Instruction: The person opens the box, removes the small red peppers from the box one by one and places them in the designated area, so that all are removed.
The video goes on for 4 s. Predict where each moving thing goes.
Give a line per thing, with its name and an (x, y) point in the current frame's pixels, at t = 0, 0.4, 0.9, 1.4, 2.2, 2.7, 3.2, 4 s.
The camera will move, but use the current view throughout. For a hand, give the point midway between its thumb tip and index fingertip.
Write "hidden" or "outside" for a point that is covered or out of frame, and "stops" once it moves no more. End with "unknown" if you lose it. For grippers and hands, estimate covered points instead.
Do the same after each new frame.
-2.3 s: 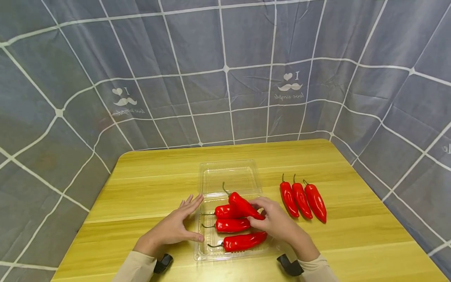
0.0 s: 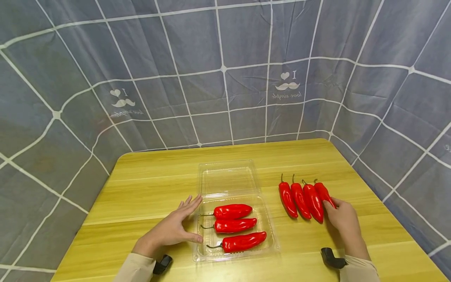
right hand: (327, 200) (324, 199) (324, 194) (296, 188) (248, 210) (238, 221) (237, 226) (238, 227)

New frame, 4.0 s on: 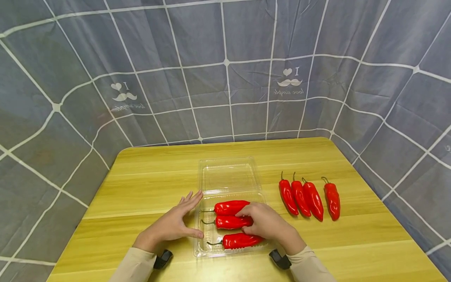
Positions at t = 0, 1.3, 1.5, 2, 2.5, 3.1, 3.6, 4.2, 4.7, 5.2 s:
red pepper: (234, 222) (288, 180) (301, 182) (322, 188) (321, 191) (325, 196) stops
right hand: (238, 224) (290, 188) (303, 189) (323, 196) (320, 196) (288, 193) (259, 214) (247, 229) (241, 240) (237, 242)

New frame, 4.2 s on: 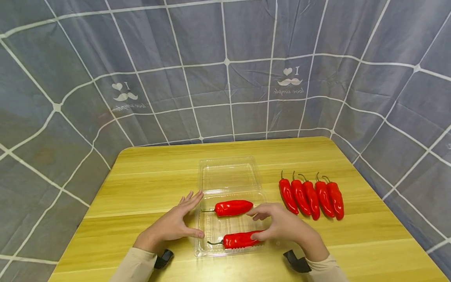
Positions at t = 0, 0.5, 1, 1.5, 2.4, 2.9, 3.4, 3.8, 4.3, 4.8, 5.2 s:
red pepper: (243, 240) (242, 240) (239, 238) (239, 233) (261, 198) (294, 186) (317, 191) (321, 190) (322, 190) (323, 193) (324, 197)
right hand: (247, 228) (241, 239) (237, 241) (240, 236) (262, 203) (293, 191) (316, 195) (319, 197) (321, 198) (317, 193) (298, 190)

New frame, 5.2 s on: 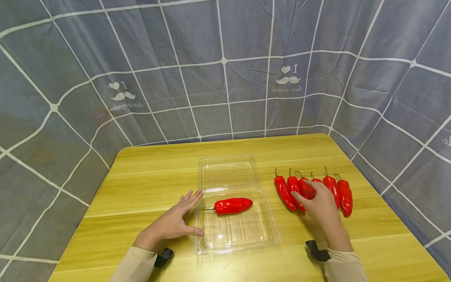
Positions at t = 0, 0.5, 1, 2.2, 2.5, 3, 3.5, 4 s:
red pepper: (233, 206) (233, 206) (233, 206) (233, 209) (233, 212) (233, 207) (240, 190) (261, 180)
right hand: (297, 187) (271, 191) (252, 199) (234, 213) (234, 215) (235, 210) (243, 196) (262, 187)

